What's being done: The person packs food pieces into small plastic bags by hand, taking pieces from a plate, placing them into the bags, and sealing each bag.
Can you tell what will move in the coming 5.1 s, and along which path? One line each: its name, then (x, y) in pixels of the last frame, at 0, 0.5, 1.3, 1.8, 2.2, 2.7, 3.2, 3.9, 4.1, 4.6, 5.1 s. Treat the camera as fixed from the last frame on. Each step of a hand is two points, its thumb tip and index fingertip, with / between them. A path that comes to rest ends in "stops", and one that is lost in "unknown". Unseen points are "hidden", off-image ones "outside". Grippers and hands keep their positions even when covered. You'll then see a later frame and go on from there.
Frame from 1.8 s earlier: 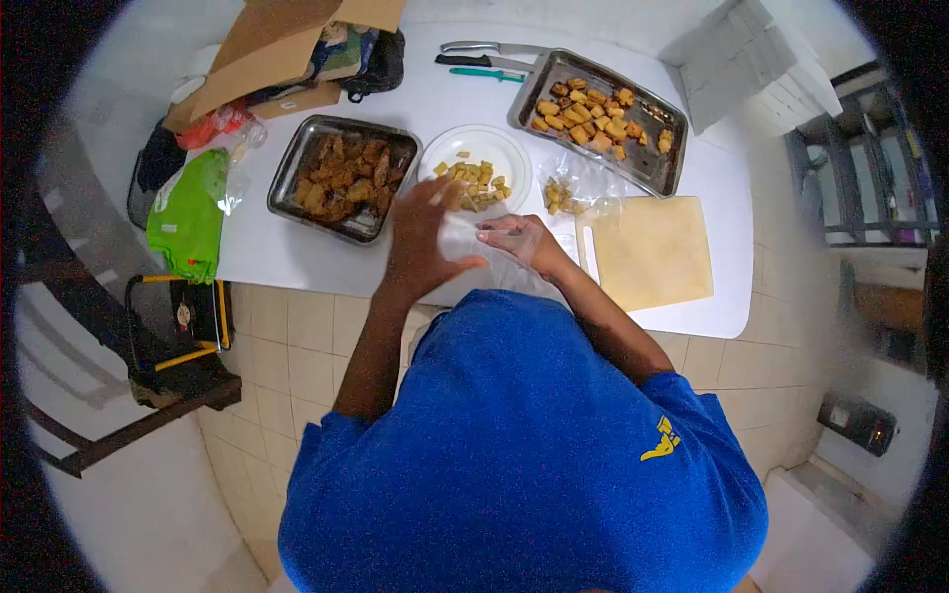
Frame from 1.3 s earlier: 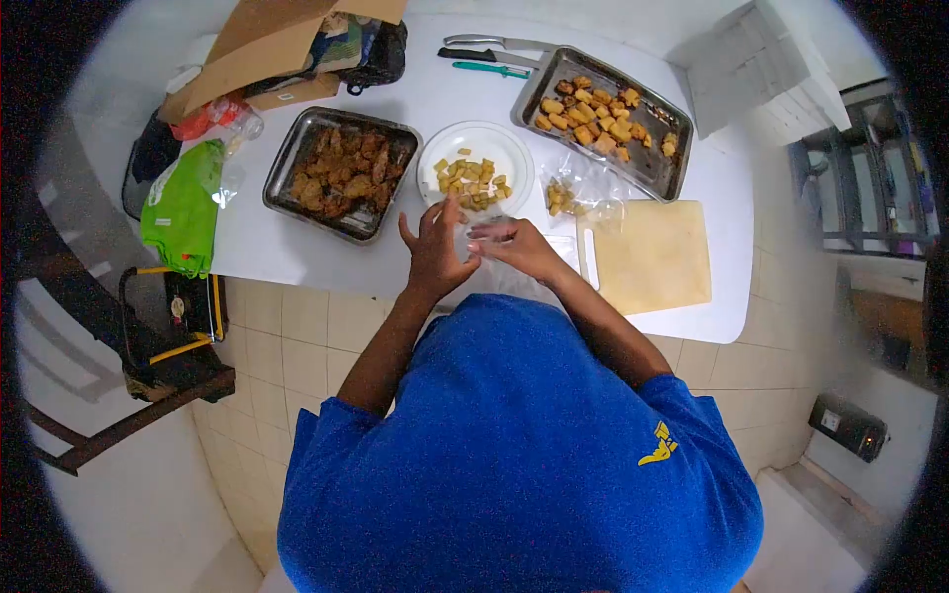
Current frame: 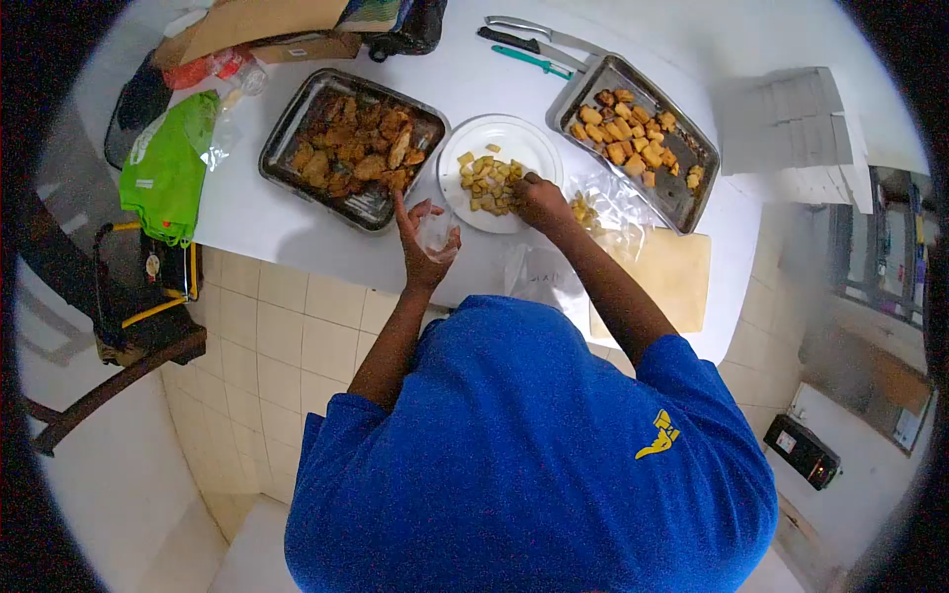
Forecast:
small clear plastic bag: (434, 233) (436, 240) (449, 230) (450, 227) (448, 224) (452, 218) (469, 227) (560, 269) (585, 265) (651, 214) (664, 244)
handful of yellow food pieces: (519, 193) (522, 195) (457, 219) (458, 220) (450, 222) (447, 225) (469, 239) (566, 300) (578, 302) (638, 255) (648, 284)
left hand: (456, 230)/(400, 193) (459, 236)/(399, 200) (470, 226)/(415, 191) (470, 230)/(414, 189) (472, 232)/(417, 188) (468, 231)/(419, 180) (494, 249)/(461, 170) (572, 291)/(575, 198) (566, 299)/(592, 197) (594, 235)/(573, 176) (628, 248)/(661, 223)
right hand: (516, 201)/(516, 191) (518, 199)/(520, 188) (474, 229)/(456, 209) (469, 232)/(453, 216) (467, 212)/(457, 195) (465, 224)/(448, 193) (506, 259)/(502, 248) (590, 279)/(583, 250) (615, 265)/(613, 250) (660, 245)/(668, 234) (671, 275)/(679, 261)

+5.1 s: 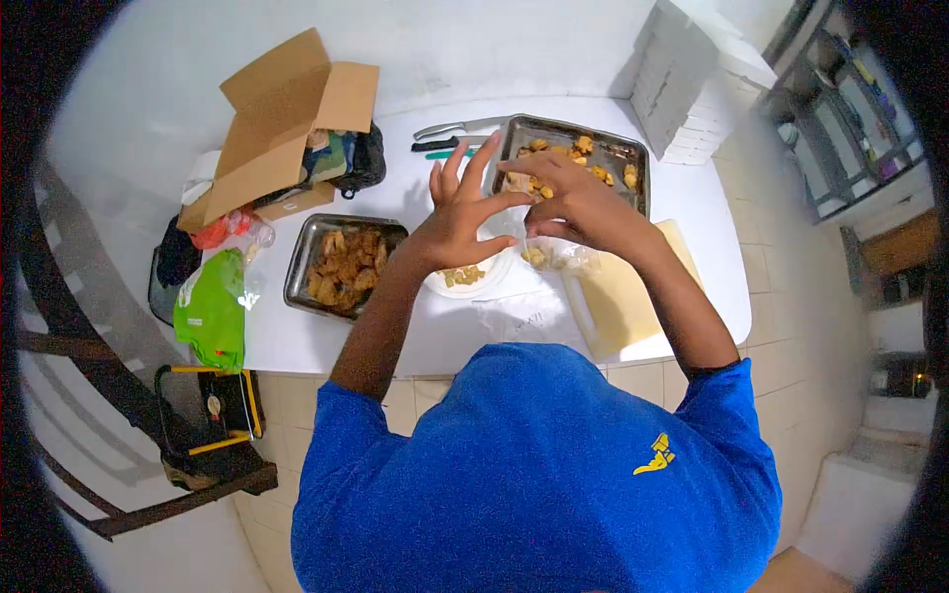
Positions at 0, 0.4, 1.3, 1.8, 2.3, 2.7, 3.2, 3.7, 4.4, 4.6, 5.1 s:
small clear plastic bag: (526, 219) (536, 217) (507, 178) (464, 127) (445, 126) (445, 124) (453, 123) (498, 71) (495, 127) (492, 140) (488, 152)
handful of yellow food pieces: (534, 256) (532, 259) (502, 234) (473, 193) (448, 196) (447, 197) (451, 184) (494, 141) (498, 182) (498, 197) (497, 206)
left hand: (511, 241)/(521, 208) (514, 236)/(510, 223) (460, 170)/(419, 138) (401, 116)/(378, 100) (387, 115)/(365, 102) (379, 114)/(360, 104) (399, 114)/(369, 85) (427, 156)/(430, 134) (426, 135)/(424, 109) (425, 125)/(425, 108) (411, 135)/(415, 122)
right hand: (539, 237)/(538, 223) (567, 258)/(573, 241) (559, 183)/(601, 98) (501, 216)/(496, 169) (500, 207)/(492, 170) (495, 190)/(490, 157) (482, 134)/(473, 82) (462, 41)/(460, 41) (478, 104)/(476, 105) (490, 107)/(475, 101) (515, 107)/(491, 86)

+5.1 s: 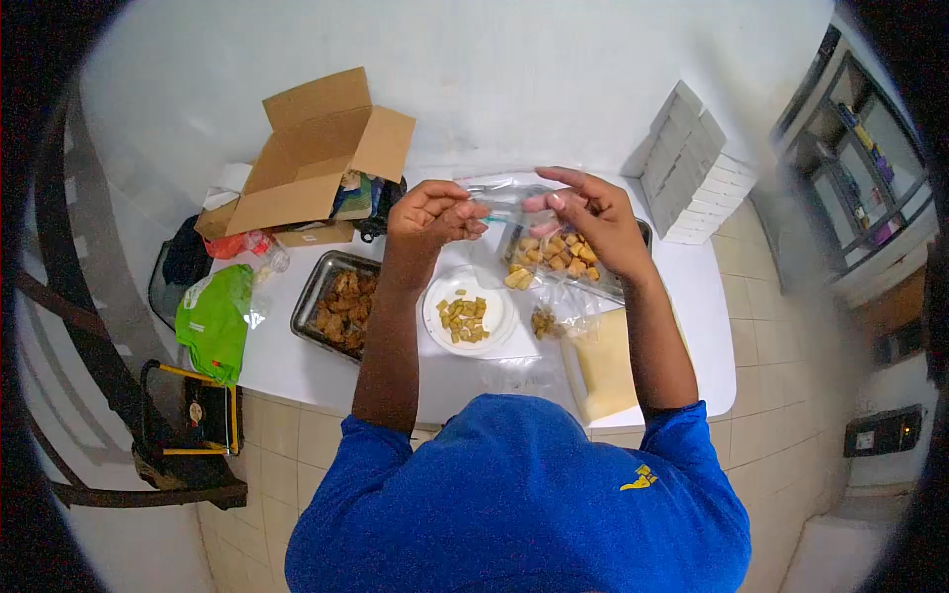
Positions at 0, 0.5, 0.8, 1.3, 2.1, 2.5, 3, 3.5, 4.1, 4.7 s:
small clear plastic bag: (516, 225) (520, 234) (524, 259) (549, 302) (565, 313) stops
handful of yellow food pieces: (517, 276) (521, 280) (526, 287) (540, 324) stops
clear plastic bag with handwriting: (519, 375) (519, 375) (519, 375) (519, 375) (524, 378) (526, 380) (528, 385) (524, 384) (530, 381) (534, 389)
left hand: (461, 205)/(464, 193) (464, 212)/(472, 200) (493, 249)/(478, 221) (537, 272)/(527, 238) (491, 380)/(482, 383) (490, 383)/(480, 387) (492, 380)/(490, 382) (481, 380)/(477, 375) (503, 388)/(483, 359) (497, 389)/(495, 381)
right hand: (555, 197)/(536, 174) (581, 202)/(553, 210) (564, 250)/(551, 222) (591, 291)/(591, 281) (558, 400)/(550, 387) (559, 405)/(547, 393) (558, 407)/(547, 393) (557, 408)/(548, 392) (558, 407)/(547, 392) (564, 391)/(563, 373)

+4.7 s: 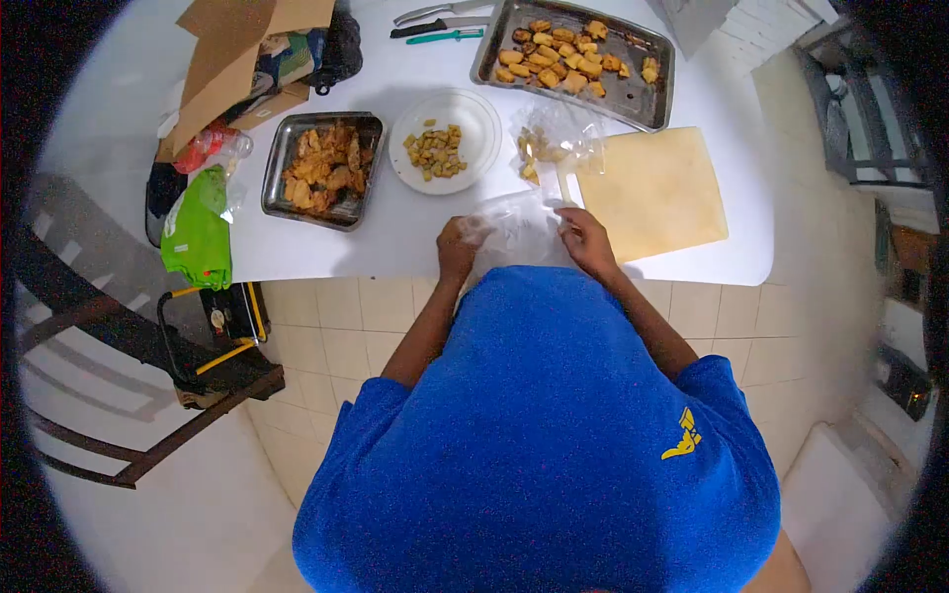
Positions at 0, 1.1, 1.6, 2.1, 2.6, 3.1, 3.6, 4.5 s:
clear plastic bag with handwriting: (515, 233) (372, 218) (382, 218) (350, 206) (291, 215) (197, 224) (231, 170) (232, 168)
left hand: (479, 232)/(477, 222) (365, 229)/(347, 209) (342, 227)/(333, 234) (288, 242)/(330, 214) (299, 256)/(298, 245) (213, 258)/(209, 256) (231, 198)/(224, 204) (197, 200)/(190, 200)
right hand: (559, 234)/(558, 211) (430, 178)/(423, 156) (466, 193)/(458, 179) (450, 168)/(446, 177) (334, 181)/(334, 190) (221, 192)/(217, 197) (240, 191)/(225, 191) (267, 224)/(260, 230)

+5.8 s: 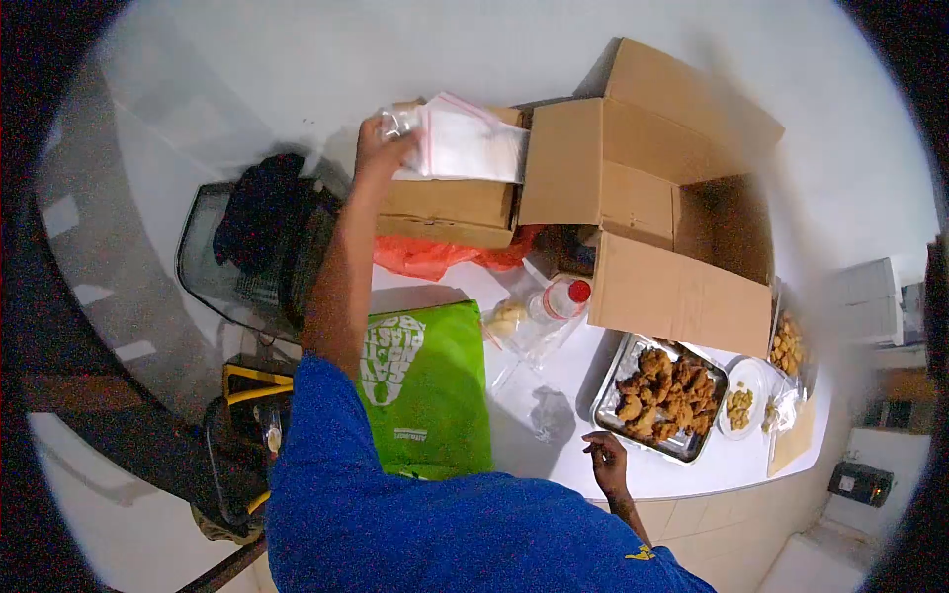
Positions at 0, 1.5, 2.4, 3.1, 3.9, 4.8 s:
stack of clear bags with red strips: (415, 130) (445, 82) (616, 505) (631, 568) outside outside
left hand: (413, 129)/(388, 121) (413, 68)/(416, 65) (562, 464)/(543, 426) (599, 546)/(591, 532) outside outside
right hand: (594, 446)/(587, 439) (591, 450)/(584, 445) (644, 505)/(673, 432) (629, 559)/(603, 541) (555, 590)/(553, 581) outside/(527, 590)

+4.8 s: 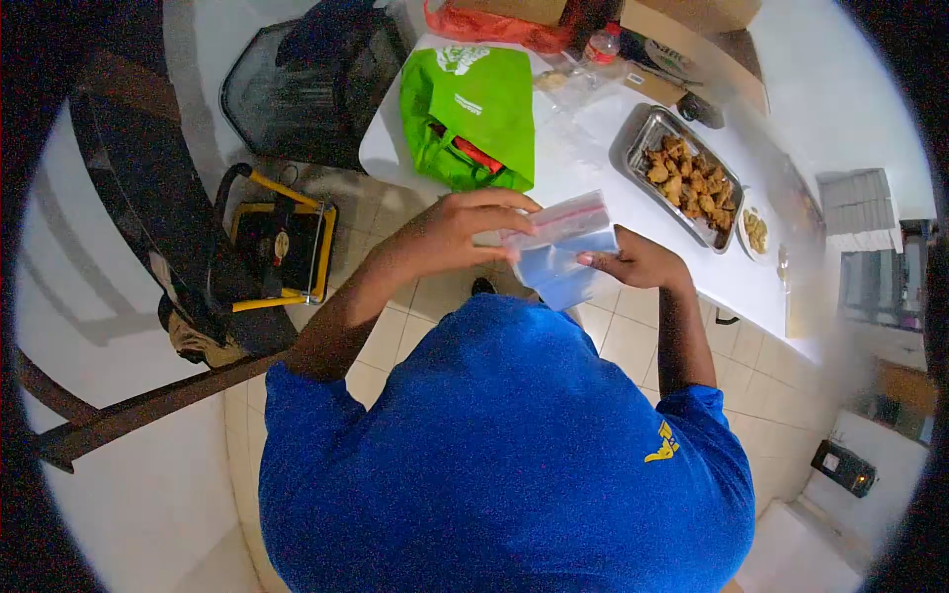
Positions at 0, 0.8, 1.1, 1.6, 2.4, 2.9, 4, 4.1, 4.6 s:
stack of clear bags with red strips: (565, 249) (684, 191) (719, 175) (723, 173) (695, 190) (691, 196) stops
left hand: (506, 260)/(528, 230) (644, 194)/(658, 184) (709, 181)/(710, 162) (707, 174)/(706, 165) (675, 178)/(667, 164) (685, 143)/(672, 133) (664, 171)/(655, 166) (669, 176)/(661, 168) (675, 181)/(666, 170)
right hand: (581, 262)/(584, 260) (697, 199)/(672, 192) (724, 185)/(698, 173) (730, 185)/(706, 171) (706, 191)/(694, 193) (709, 198)/(693, 195) (701, 199)/(689, 202) (699, 200)/(685, 201) (689, 202)/(675, 202)

